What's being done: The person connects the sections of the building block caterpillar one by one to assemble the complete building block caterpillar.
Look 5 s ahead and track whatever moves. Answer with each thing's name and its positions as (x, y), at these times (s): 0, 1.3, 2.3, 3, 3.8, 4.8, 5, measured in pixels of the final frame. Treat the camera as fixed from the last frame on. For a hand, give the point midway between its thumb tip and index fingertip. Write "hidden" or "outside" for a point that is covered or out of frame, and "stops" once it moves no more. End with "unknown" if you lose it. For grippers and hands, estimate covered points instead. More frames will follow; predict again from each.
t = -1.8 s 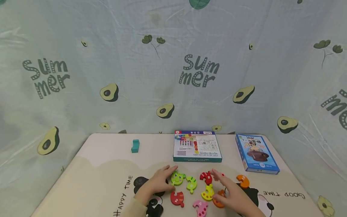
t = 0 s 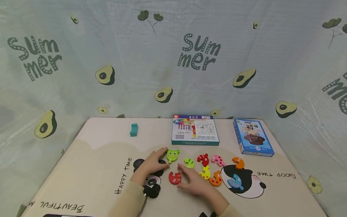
red caterpillar segment number 2: (175, 178) (172, 166) stops
orange dotted caterpillar segment: (216, 179) (216, 179) (216, 179) (216, 179) (215, 179) (203, 173) (188, 171)
right hand: (175, 174) (170, 167) (171, 167) (173, 163) (211, 173) (197, 172) (183, 171)

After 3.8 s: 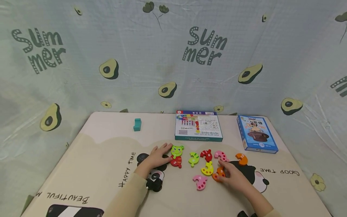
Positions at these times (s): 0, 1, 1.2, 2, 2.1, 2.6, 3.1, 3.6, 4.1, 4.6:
orange dotted caterpillar segment: (219, 175) (206, 168) (191, 166) (181, 166) stops
right hand: (214, 169) (201, 168) (187, 166) (177, 166) (177, 166) (177, 165) (179, 164) (207, 158) (211, 164) (196, 177)

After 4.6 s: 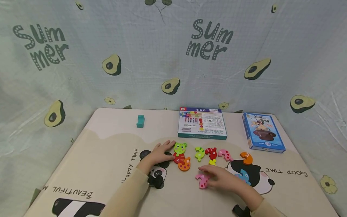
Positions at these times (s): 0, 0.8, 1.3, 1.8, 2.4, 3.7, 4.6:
light pink caterpillar segment: (203, 180) (202, 180) (201, 175) (191, 157) stops
right hand: (198, 175) (197, 182) (196, 175) (187, 157) (187, 158) (199, 152) (197, 152)

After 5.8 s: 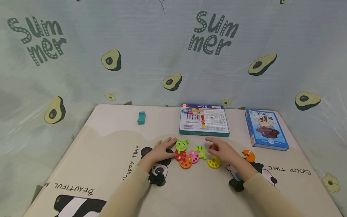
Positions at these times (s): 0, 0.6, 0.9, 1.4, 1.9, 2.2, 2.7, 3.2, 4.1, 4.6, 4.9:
blue caterpillar segment: (245, 175) (245, 175) (245, 175) (245, 175) (244, 176) (244, 175) (243, 175) (210, 158) (207, 159) stops
right hand: (203, 145) (225, 151) (229, 152) (235, 166) (236, 175) (236, 177) (234, 173) (205, 157) (201, 158) stops

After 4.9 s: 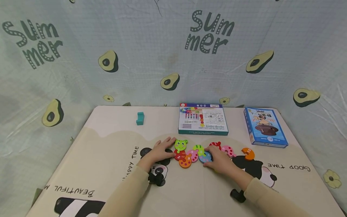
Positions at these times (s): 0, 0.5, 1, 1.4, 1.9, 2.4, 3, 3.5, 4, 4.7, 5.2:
yellow caterpillar segment: (213, 163) (213, 163) (220, 167) (216, 164) (213, 161) (212, 162) stops
right hand: (200, 157) (205, 158) (213, 167) (209, 164) (206, 161) (205, 162) (205, 161) (205, 161) (206, 163) (211, 148) (211, 148)

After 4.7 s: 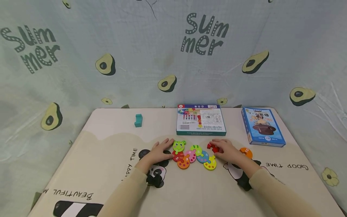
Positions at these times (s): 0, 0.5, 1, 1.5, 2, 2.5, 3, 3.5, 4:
red striped caterpillar segment number 8: (214, 147) (213, 148) (216, 154) (216, 157) stops
right hand: (209, 148) (209, 149) (211, 155) (212, 157) (213, 155) (226, 152) (225, 155) (225, 156) (220, 151)

